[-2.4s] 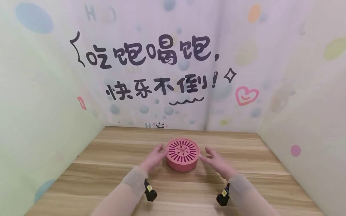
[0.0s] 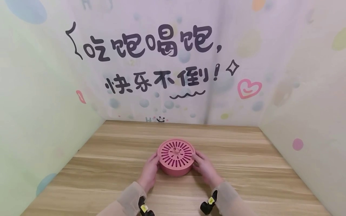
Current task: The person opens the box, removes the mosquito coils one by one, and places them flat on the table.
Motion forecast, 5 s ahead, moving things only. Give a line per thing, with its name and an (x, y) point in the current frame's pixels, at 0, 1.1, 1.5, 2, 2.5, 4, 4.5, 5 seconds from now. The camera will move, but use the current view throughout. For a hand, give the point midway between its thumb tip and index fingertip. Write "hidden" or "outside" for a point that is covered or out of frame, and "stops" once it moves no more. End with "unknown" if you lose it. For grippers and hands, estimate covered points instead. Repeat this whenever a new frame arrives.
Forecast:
pink slotted lid: (176, 154) (177, 154) (177, 154) (177, 154) (166, 144) (135, 150) stops
left hand: (159, 152) (177, 148) (177, 148) (176, 148) (164, 138) (134, 145) (134, 147) (133, 142)

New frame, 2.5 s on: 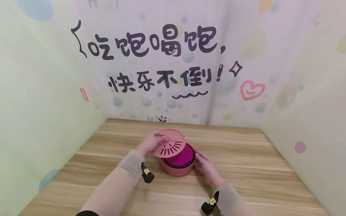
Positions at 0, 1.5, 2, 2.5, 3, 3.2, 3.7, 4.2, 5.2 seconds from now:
pink slotted lid: (169, 143) (137, 149) stops
left hand: (167, 138) (136, 144) (136, 145) (135, 141) (156, 144) (160, 147) (164, 154) stops

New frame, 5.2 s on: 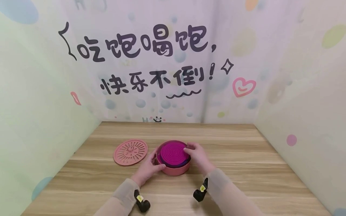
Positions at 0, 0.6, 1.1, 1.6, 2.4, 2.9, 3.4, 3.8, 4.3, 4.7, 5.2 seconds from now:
magenta mosquito coil: (175, 153) (174, 153) (174, 153) (174, 152) (174, 152) (173, 152) (173, 153) (173, 153) (178, 148) (186, 140) (198, 134)
right hand: (185, 146) (183, 147) (183, 147) (183, 144) (183, 145) (181, 146) (181, 147) (182, 147) (186, 144) (195, 137) (205, 133)

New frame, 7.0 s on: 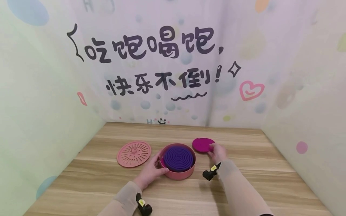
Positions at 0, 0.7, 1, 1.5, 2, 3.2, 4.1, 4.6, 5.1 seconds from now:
right hand: (210, 144) (211, 145) (211, 145) (211, 144) (212, 145) (200, 141) (189, 145) (188, 146) (186, 145)

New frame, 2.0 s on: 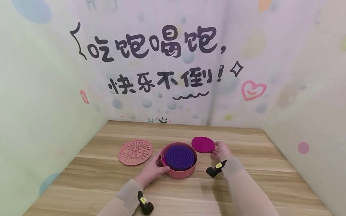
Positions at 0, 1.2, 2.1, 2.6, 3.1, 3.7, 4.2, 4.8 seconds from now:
right hand: (214, 144) (202, 140) (191, 144) (189, 145) (188, 144) (187, 144) (184, 147) (183, 148)

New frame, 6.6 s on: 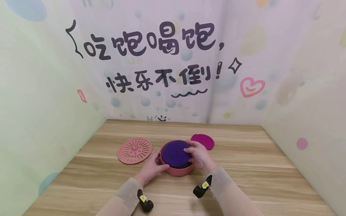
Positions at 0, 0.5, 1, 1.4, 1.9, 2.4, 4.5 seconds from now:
purple mosquito coil: (177, 153) (178, 151) (188, 144) (200, 139) (215, 139) (225, 142) (227, 145)
right hand: (184, 145) (186, 143) (196, 138) (208, 135) (223, 136) (233, 142) (234, 151)

